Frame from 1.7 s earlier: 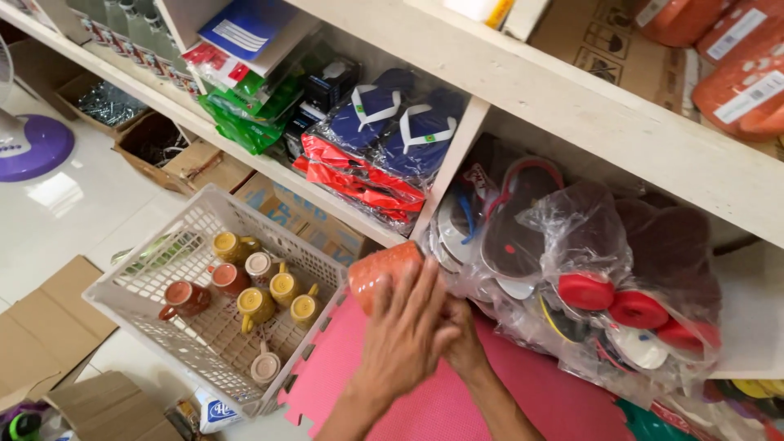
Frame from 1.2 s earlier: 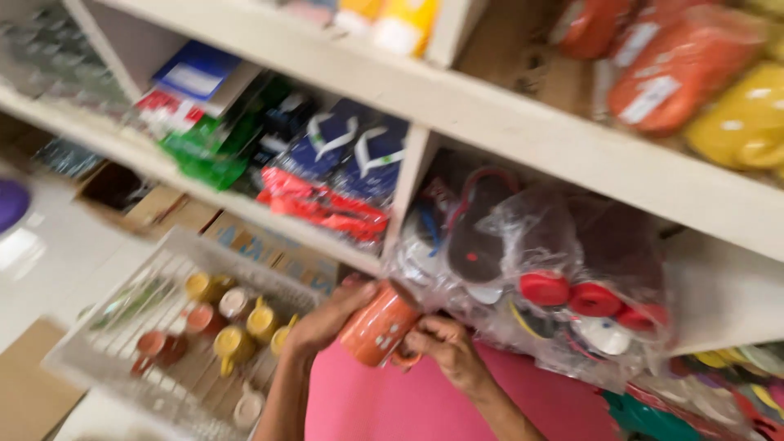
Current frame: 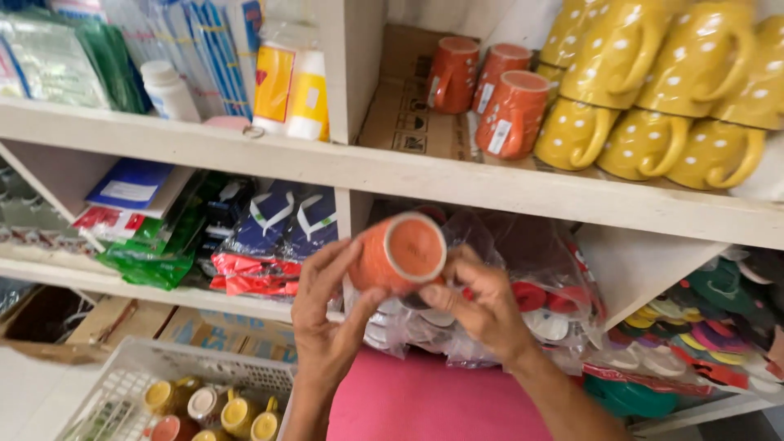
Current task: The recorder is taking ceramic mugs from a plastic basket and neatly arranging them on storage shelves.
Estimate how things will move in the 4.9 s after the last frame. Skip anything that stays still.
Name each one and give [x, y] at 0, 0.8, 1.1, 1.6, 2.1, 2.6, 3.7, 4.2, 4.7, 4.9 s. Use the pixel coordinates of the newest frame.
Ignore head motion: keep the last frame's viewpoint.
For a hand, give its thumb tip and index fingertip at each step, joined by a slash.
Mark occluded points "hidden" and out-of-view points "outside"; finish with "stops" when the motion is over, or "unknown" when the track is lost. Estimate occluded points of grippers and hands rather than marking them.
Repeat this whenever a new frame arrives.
orange floral ceramic mug: [399, 255] [439, 97] [440, 104] [445, 102] stops
left hand: [382, 290]/[356, 244] [414, 62]/[417, 113] [421, 62]/[430, 94] [439, 77]/[425, 81] [462, 125]/[421, 70] [452, 132]/[419, 72] [454, 135]/[425, 74] [460, 136]/[430, 72] [464, 136]/[432, 74] [458, 114]/[416, 67]
right hand: [428, 295]/[424, 282] [439, 109]/[450, 123] [443, 125]/[455, 137] [446, 139]/[452, 124] [442, 213]/[447, 192] [502, 139]/[520, 107] [501, 140]/[518, 109] [501, 141]/[517, 111] [501, 142]/[521, 110] [507, 141]/[529, 111]

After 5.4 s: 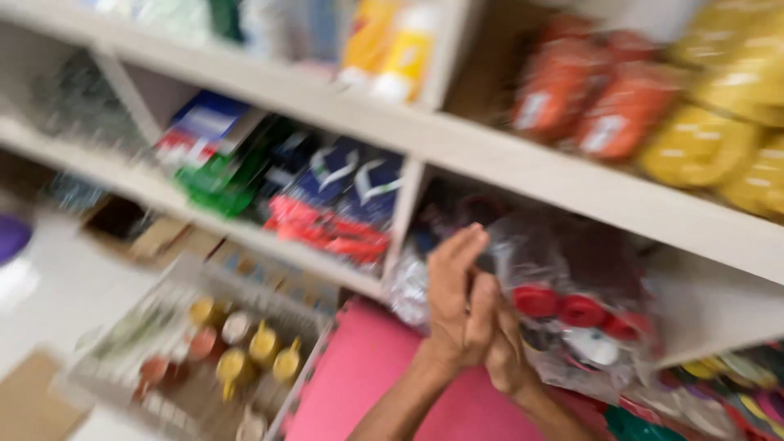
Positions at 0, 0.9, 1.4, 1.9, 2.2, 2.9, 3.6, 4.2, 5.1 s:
orange floral ceramic mug: [205, 344] [205, 344] [205, 344] [205, 344] [205, 344] [200, 352] [210, 328] [295, 365] [353, 354]
left hand: [490, 280]/[481, 237] [328, 411]/[324, 383] [276, 421]/[264, 399] [188, 375]/[175, 367] [191, 348]/[159, 349] [207, 338]/[174, 333] [201, 330]/[162, 321] [270, 389]/[237, 357] [318, 383]/[321, 338]
right hand: [480, 313]/[468, 277] [352, 329]/[344, 331] [279, 337]/[268, 360] [263, 343]/[260, 367] [263, 345]/[263, 366] [258, 351]/[262, 368] [261, 352]/[264, 368] [301, 308]/[295, 303] [366, 328]/[358, 322]

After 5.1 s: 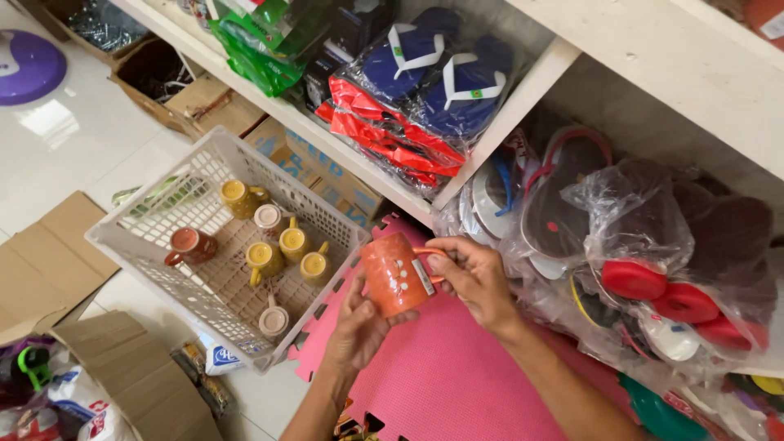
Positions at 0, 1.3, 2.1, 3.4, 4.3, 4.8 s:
orange floral ceramic mug: [396, 276] [414, 288] [497, 242] outside outside outside
left hand: [374, 306]/[375, 256] [394, 268]/[408, 272] [401, 263]/[397, 250] [604, 231]/[611, 165] [692, 114]/[715, 19] [680, 119]/[711, 23]
right hand: [433, 260]/[423, 250] [459, 290]/[450, 300] [516, 296]/[510, 296] outside outside outside

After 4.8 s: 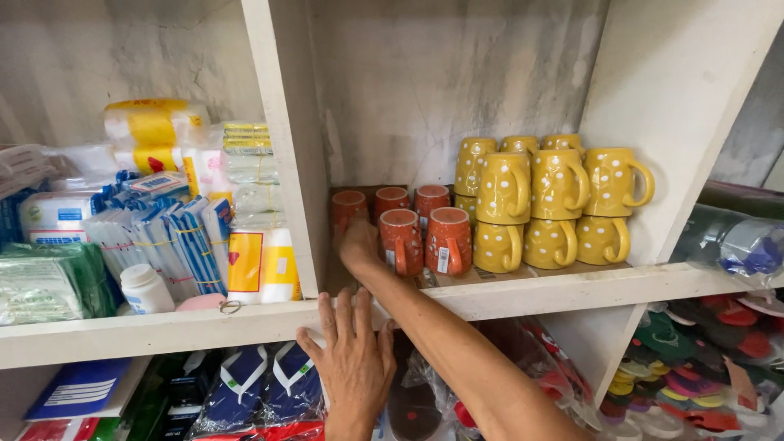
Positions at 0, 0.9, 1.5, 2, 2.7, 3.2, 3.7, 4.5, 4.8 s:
orange floral ceramic mug: [349, 211] [350, 207] [364, 217] [364, 217] hidden hidden hidden hidden hidden
left hand: [388, 327]/[361, 289] [389, 326]/[362, 289] [387, 328]/[359, 294] [389, 382]/[357, 345] outside outside outside outside outside
right hand: [340, 227]/[349, 231] [334, 244]/[337, 223] [345, 267]/[352, 244] [412, 413]/[394, 394] outside outside outside outside outside

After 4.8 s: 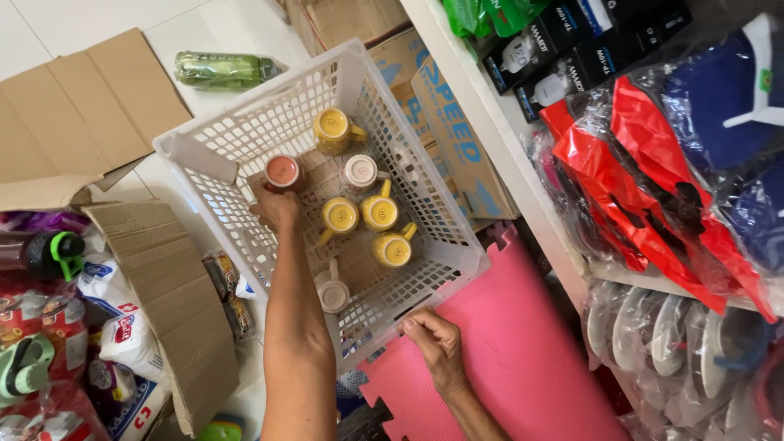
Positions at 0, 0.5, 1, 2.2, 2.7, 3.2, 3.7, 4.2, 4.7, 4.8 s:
orange floral ceramic mug: [283, 175] [290, 186] [304, 203] outside outside [506, 440] [507, 440] outside outside outside
left hand: [289, 196]/[262, 183] [297, 210]/[291, 208] [305, 226]/[305, 228] outside outside outside outside outside outside outside
right hand: [408, 322]/[401, 334] [409, 330]/[403, 341] [410, 344]/[404, 344] outside outside outside/[585, 433] outside outside outside outside

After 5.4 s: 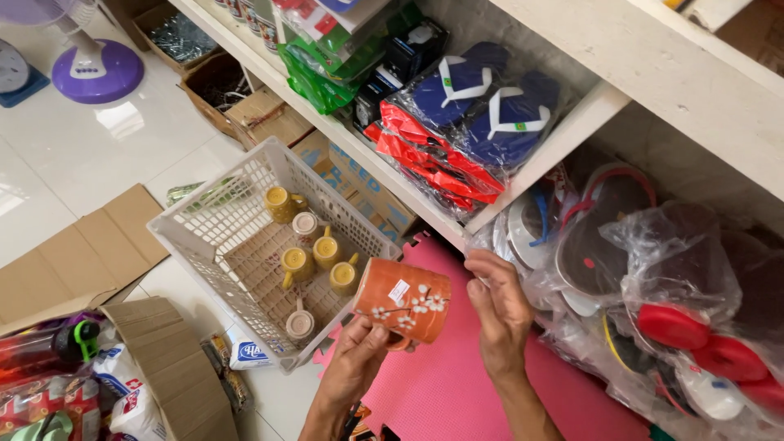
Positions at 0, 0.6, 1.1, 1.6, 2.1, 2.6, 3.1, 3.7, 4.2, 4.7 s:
orange floral ceramic mug: [402, 300] [466, 284] [606, 207] outside outside outside outside outside outside outside
left hand: [377, 326]/[399, 316] [428, 310]/[444, 296] [566, 251]/[581, 218] outside outside outside/[751, 32] [783, 47]/[760, 40] outside/[762, 42] outside/[757, 38] outside/[751, 39]
right hand: [474, 280]/[465, 268] [552, 300]/[523, 256] [562, 311]/[553, 302] [674, 343]/[670, 321] [692, 351]/[684, 329] [676, 344]/[669, 327] [659, 337]/[649, 322] [650, 339]/[642, 323] outside outside

